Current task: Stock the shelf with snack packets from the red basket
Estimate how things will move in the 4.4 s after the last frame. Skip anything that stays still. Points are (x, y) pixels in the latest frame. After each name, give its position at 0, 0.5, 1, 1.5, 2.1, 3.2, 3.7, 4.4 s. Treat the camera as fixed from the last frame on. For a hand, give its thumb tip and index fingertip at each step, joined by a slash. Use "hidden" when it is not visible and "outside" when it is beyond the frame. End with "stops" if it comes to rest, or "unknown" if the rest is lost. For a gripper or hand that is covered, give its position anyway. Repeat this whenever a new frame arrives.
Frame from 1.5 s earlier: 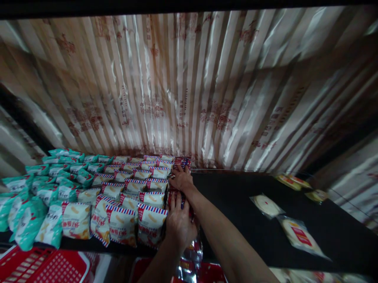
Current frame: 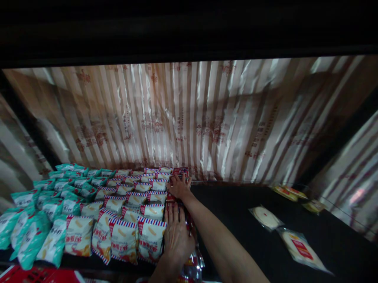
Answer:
left hand: (186, 230)/(180, 208) (190, 225)/(181, 204) (190, 222)/(184, 205) (185, 219)/(180, 204) (190, 226)/(184, 208) (184, 232)/(182, 210) stops
right hand: (167, 183)/(171, 178) (177, 178)/(177, 177) (197, 196)/(193, 192) (192, 212)/(191, 213) (190, 207)/(189, 213) (185, 202)/(181, 197) (171, 204)/(167, 204) (176, 200)/(171, 204)

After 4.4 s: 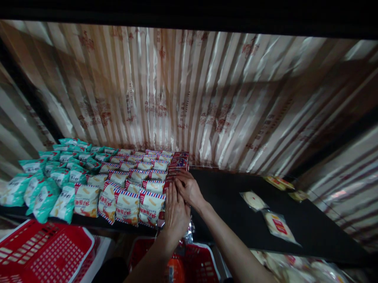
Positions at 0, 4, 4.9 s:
orange spicy strip snack packet: (175, 271) outside (213, 188)
right hand: (177, 179)/(172, 182) outside/(248, 277) (221, 188)/(218, 185)

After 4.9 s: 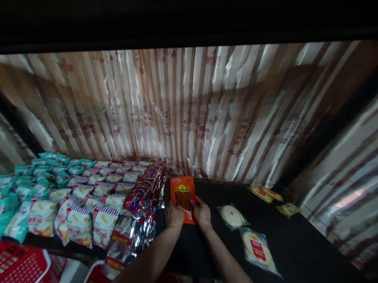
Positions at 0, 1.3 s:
orange spicy strip snack packet: (183, 200) (179, 186)
right hand: (193, 200)/(192, 196) (186, 192)/(187, 187)

